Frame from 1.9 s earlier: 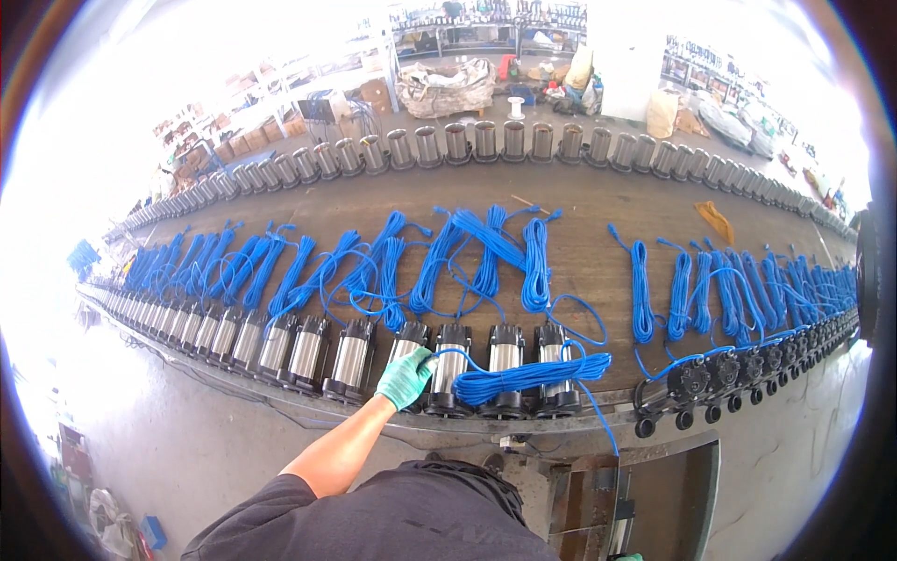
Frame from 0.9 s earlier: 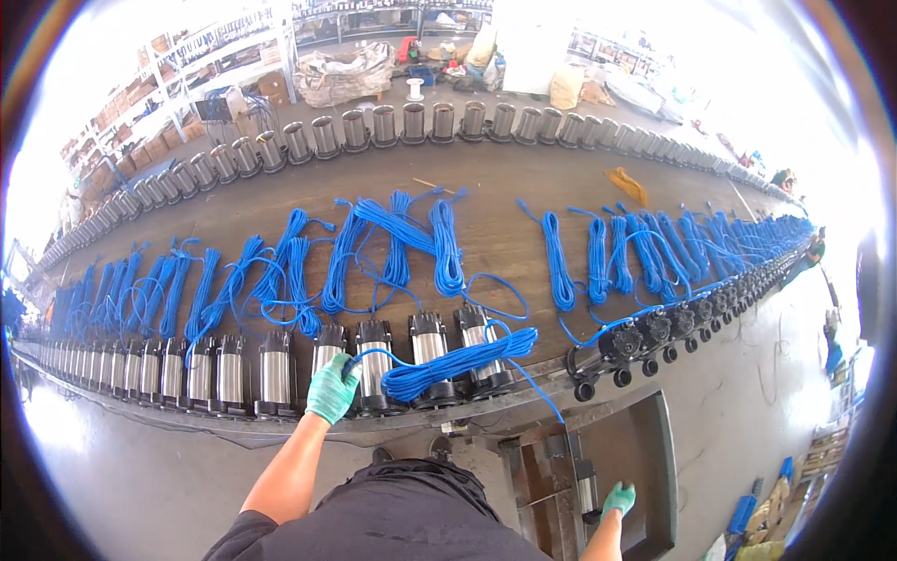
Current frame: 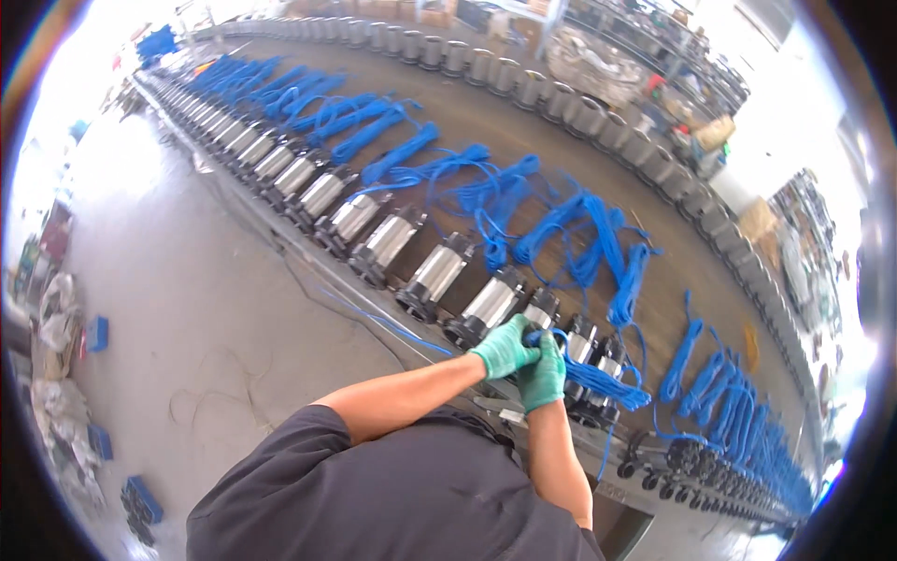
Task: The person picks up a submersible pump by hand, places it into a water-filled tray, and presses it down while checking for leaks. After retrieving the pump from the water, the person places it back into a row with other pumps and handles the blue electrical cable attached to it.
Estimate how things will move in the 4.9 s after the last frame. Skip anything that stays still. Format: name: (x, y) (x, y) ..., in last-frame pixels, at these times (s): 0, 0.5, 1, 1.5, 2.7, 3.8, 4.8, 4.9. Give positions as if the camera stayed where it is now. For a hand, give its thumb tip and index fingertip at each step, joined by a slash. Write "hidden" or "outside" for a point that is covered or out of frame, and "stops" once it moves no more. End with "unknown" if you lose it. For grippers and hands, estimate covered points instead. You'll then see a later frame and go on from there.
coiled blue cable: (603, 383) (605, 384) (607, 386) (606, 380) (624, 451) stops
left hand: (540, 351)/(534, 326) (538, 356)/(538, 332) (544, 361)/(541, 347) (424, 344)/(421, 334) (427, 341)/(431, 334) (435, 344)/(447, 332) (504, 446)/(508, 440) (524, 481)/(531, 475)
right hand: (546, 331)/(535, 328) (561, 335)/(549, 330) (571, 328)/(555, 334) (522, 327)/(514, 345) (473, 336)/(488, 320) (471, 337)/(486, 318) outside outside

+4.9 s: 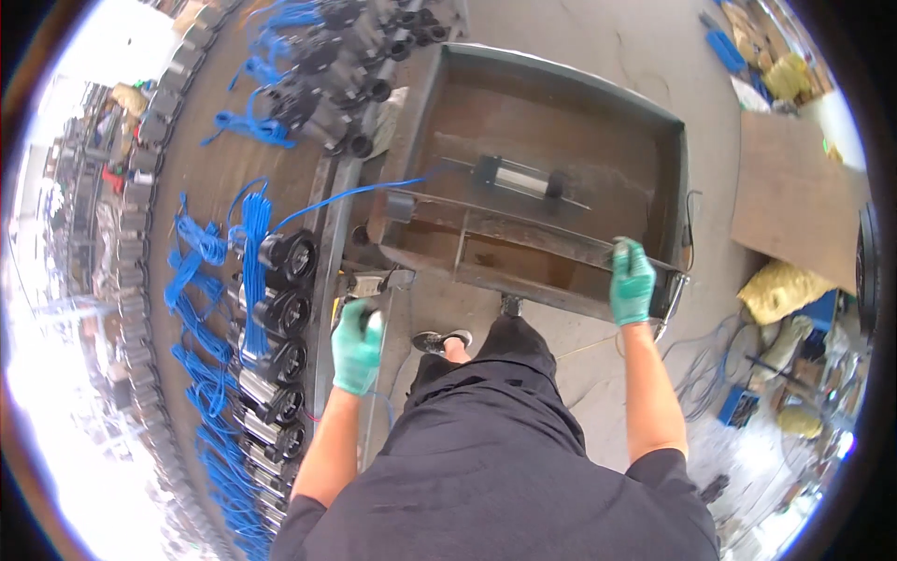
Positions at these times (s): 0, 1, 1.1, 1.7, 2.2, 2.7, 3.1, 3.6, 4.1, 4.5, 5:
steel and black submersible pump: (519, 178) (552, 192) (552, 192) (534, 196) (536, 196) (539, 196) (564, 186) (527, 197) (502, 252) (513, 264) (512, 260)
metal T-handle socket wrench: hidden hidden hidden hidden hidden hidden (575, 210) (565, 238) (576, 275) (593, 290) (588, 286)
metal T-handle socket tool: hidden hidden hidden hidden hidden hidden hidden (436, 170) (436, 170) (416, 241) (422, 241)
left hand: (380, 315)/(373, 306) (544, 185)/(536, 181) (540, 188)/(530, 184) (512, 189)/(506, 182) (518, 188)/(509, 181) (522, 187)/(513, 180) (534, 175)/(521, 172) (568, 220)/(549, 222) (578, 280)/(565, 271) (402, 218)/(392, 208) (416, 219)/(415, 239)
right hand: (620, 246)/(619, 241) (636, 213)/(634, 224) (635, 213)/(633, 224) (635, 212)/(633, 225) (634, 212)/(632, 224) (635, 213)/(633, 224) (638, 215)/(639, 217) (596, 236)/(594, 238) (586, 275)/(580, 280) (598, 268)/(593, 286) (592, 281)/(590, 286)

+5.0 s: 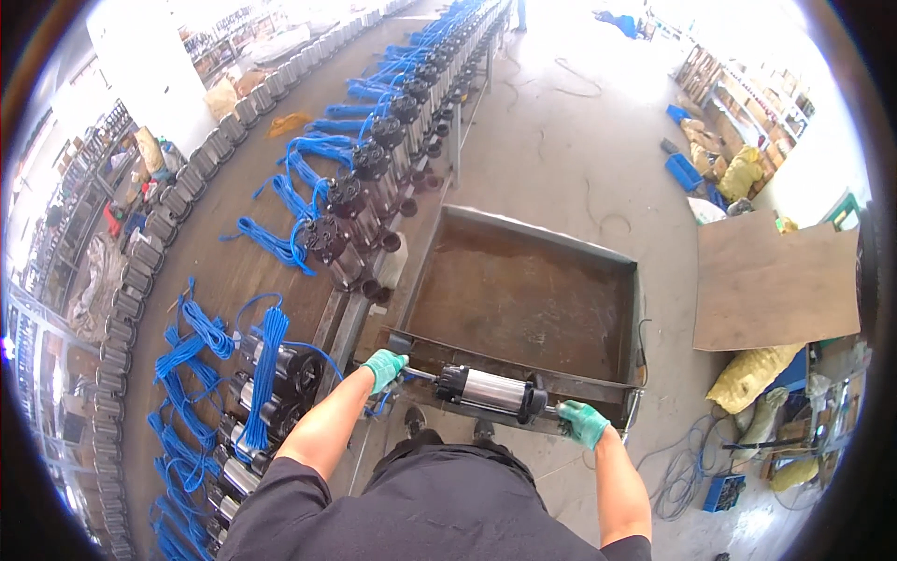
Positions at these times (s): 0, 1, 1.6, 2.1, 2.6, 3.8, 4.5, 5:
steel and black submersible pump: (491, 391) (489, 388) (490, 388) (488, 393) (498, 388) (485, 392) (549, 395) (565, 400)
metal T-handle socket wrench: (555, 410) (549, 406) (554, 406) (551, 410) (566, 407) (581, 428) (622, 414) hidden
metal T-handle socket tool: (418, 373) (418, 370) (417, 370) (415, 375) (415, 368) (398, 342) stops
left hand: (409, 355)/(407, 372) (410, 360)/(406, 355) (410, 354)/(405, 367) (407, 359)/(404, 364) (405, 356)/(404, 369) (415, 379)/(404, 367) (494, 405)/(488, 400) (526, 414)/(532, 408)
right hand: (558, 404)/(557, 408) (558, 397)/(553, 404) (561, 401)/(554, 396) (554, 419)/(548, 404) (557, 417)/(555, 415) (598, 425)/(594, 428) (620, 422)/(623, 417) (588, 407)/(591, 398)

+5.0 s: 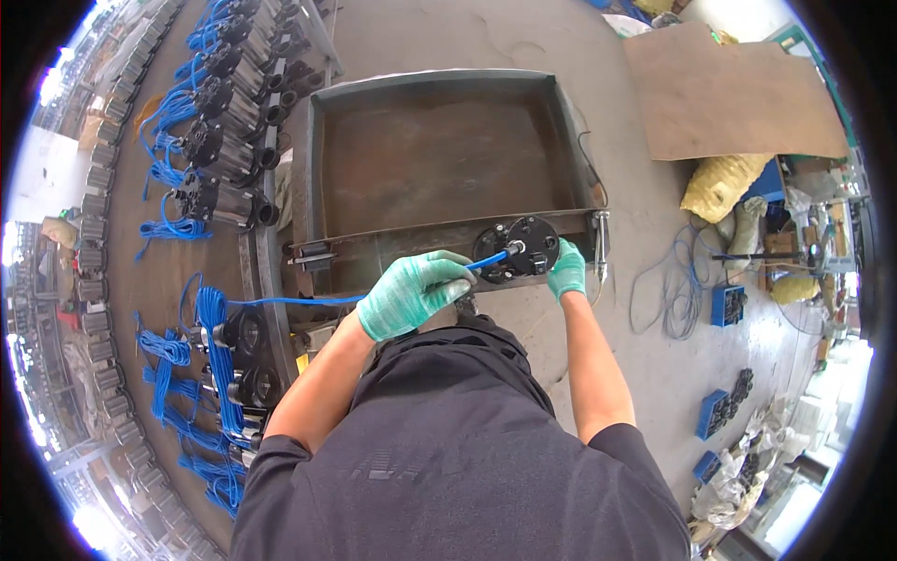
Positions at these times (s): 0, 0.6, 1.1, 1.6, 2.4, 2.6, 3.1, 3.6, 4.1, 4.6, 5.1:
steel and black submersible pump: (521, 248) (522, 245) (438, 262) (486, 249) (484, 236) (467, 235) (382, 248) (221, 275) (226, 273) (224, 279) (218, 284)
coiled blue cable: (220, 359) (220, 359) (220, 359) (220, 359) (220, 359) (210, 353) (154, 352) (109, 470) (123, 309) (165, 375) (165, 375)
left hand: (466, 286)/(471, 277) (463, 275)/(466, 266) (306, 262)/(325, 280) (334, 265)/(349, 271) (297, 313)/(281, 292) (221, 348)/(198, 340) (178, 368)/(164, 367) (111, 451)/(104, 454) (113, 339)/(100, 311) (176, 292)/(175, 284) (349, 204)/(344, 210)
right hand: (551, 248)/(552, 237) (549, 242)/(548, 233) (504, 246)/(512, 230) (535, 243)/(539, 235) (533, 244)/(520, 225) (525, 243)/(509, 217) (447, 254)/(421, 224) (249, 256)/(247, 256) (251, 242)/(263, 235) (525, 234)/(521, 241) (528, 188)/(533, 189)

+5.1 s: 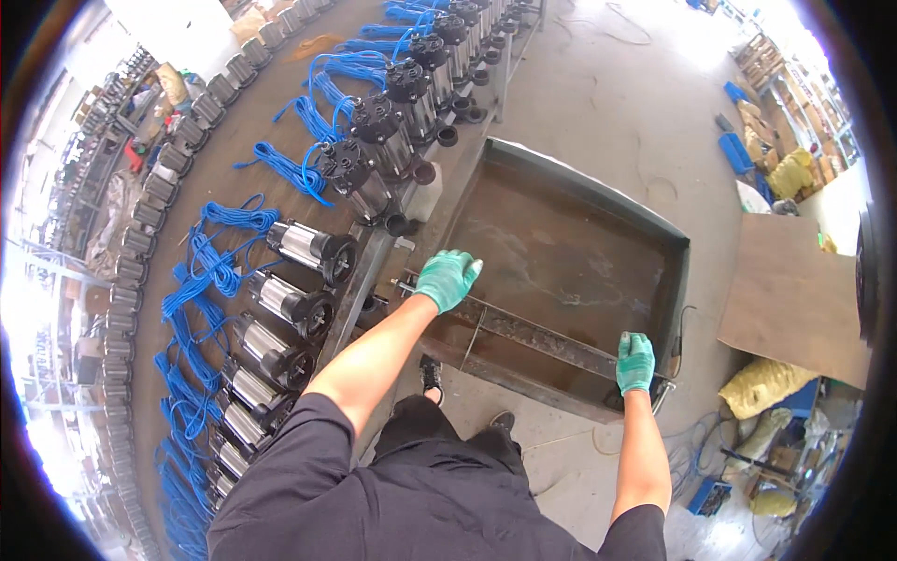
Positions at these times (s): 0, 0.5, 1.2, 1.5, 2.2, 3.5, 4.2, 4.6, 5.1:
metal water tray cart: (561, 273) (560, 277) (570, 238) (571, 212) (582, 172) (590, 162) (593, 158) (591, 171) (590, 168)
left hand: (479, 263)/(468, 263) (474, 261)/(459, 269) (492, 207)/(476, 218) (509, 181)/(493, 191) (529, 136)/(513, 145) (537, 137)/(524, 147) (535, 125)/(528, 121) (348, 186)/(346, 195) (354, 154)/(369, 164)
right hand: (627, 334)/(629, 337) (618, 329)/(617, 340) (635, 273)/(634, 284) (647, 240)/(647, 249) (657, 191)/(660, 198) (653, 194)/(653, 207) (654, 199)/(655, 212) (656, 196)/(658, 206) (653, 195)/(653, 199)

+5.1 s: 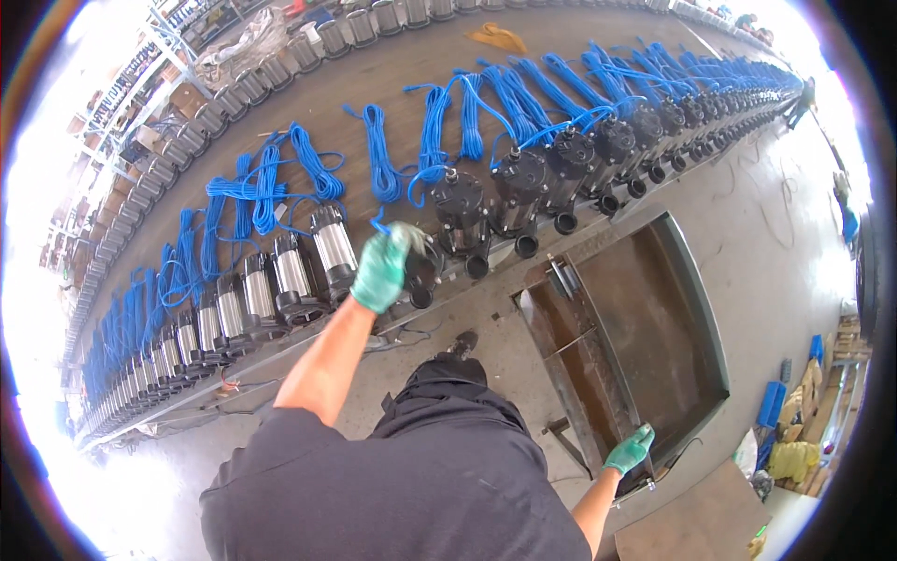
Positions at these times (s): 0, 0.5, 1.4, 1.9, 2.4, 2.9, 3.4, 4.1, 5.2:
steel and black submersible pump: (415, 261) (571, 419) (586, 376) (583, 373) (571, 357) (561, 340) (560, 338) (566, 349) (570, 361)
metal T-handle socket wrench: hidden hidden hidden hidden (617, 489) (619, 486) (596, 419) (592, 413) (587, 415)
left hand: (409, 231)/(420, 243) (591, 392)/(587, 395) (562, 318)/(545, 325) (512, 312)/(508, 319) (556, 336)/(555, 312) (552, 330)/(549, 304) (551, 331)/(548, 307) (556, 339)/(555, 310) (559, 348)/(556, 317)
right hand: (646, 423)/(646, 422) (558, 414)/(571, 391) (618, 414)/(628, 406) (614, 414)/(632, 413) (605, 491)/(606, 498) (612, 493)/(614, 491) (600, 427)/(602, 421) (606, 421)/(601, 417) (606, 420)/(596, 422)

